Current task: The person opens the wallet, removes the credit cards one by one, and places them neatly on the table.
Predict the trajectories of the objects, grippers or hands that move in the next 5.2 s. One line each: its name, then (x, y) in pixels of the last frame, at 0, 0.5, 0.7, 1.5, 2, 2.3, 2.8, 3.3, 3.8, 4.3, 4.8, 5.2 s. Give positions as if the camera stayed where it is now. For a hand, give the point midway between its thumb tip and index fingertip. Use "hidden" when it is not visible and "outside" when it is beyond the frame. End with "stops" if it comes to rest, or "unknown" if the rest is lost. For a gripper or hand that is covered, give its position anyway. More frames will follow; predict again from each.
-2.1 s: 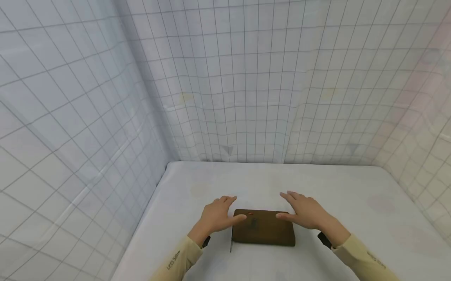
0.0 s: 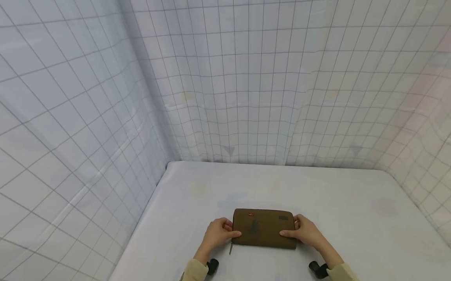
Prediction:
left hand: (229, 231) (229, 227) (230, 225) (228, 235) (227, 237) (225, 239) (221, 236) (222, 235) (220, 230) (220, 222) stops

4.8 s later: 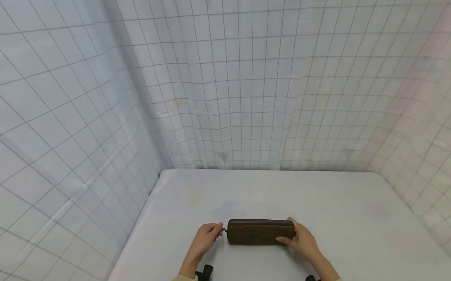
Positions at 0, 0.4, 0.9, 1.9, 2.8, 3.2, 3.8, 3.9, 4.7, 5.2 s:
left hand: (215, 229) (214, 229) (214, 228) (215, 235) (216, 224) (222, 223) (245, 223) (249, 223) (268, 223) (263, 229)

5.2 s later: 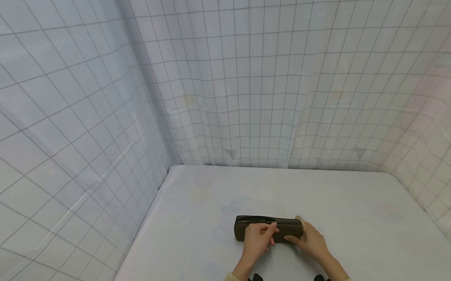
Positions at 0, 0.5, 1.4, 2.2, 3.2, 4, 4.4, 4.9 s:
left hand: (271, 226) (267, 235) (242, 227) (241, 233) stops
right hand: (280, 233) (280, 234) (280, 233) (280, 232) (266, 224) (277, 220) (280, 221) (288, 221)

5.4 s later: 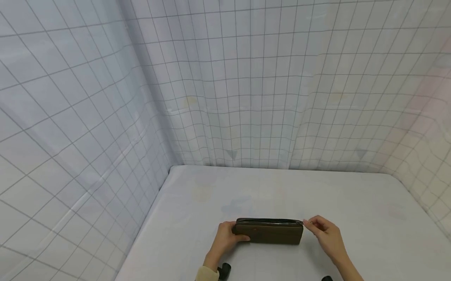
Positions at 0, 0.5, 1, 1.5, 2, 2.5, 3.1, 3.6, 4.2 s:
right hand: (297, 223) (300, 231) (298, 238) (299, 243) (300, 246) (301, 246) (299, 229) (286, 218) (285, 219)

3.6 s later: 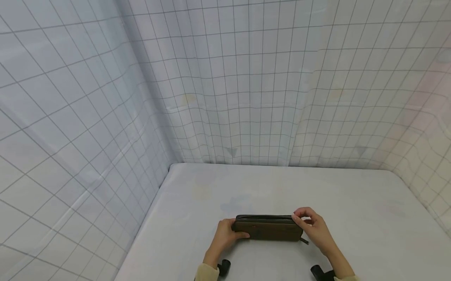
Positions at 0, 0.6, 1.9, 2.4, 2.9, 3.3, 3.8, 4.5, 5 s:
left hand: (240, 230) (241, 228) (236, 214) (238, 215) (237, 217) (237, 218) (238, 220) stops
right hand: (286, 215) (285, 217) (285, 217) (287, 220) (287, 221) (288, 223) (288, 224) (276, 210) (260, 216)

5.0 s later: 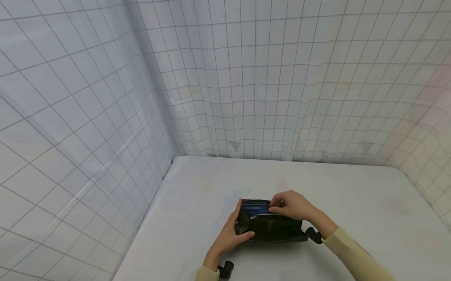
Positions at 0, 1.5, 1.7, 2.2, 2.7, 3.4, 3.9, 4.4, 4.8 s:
right hand: (262, 210) (258, 202) stops

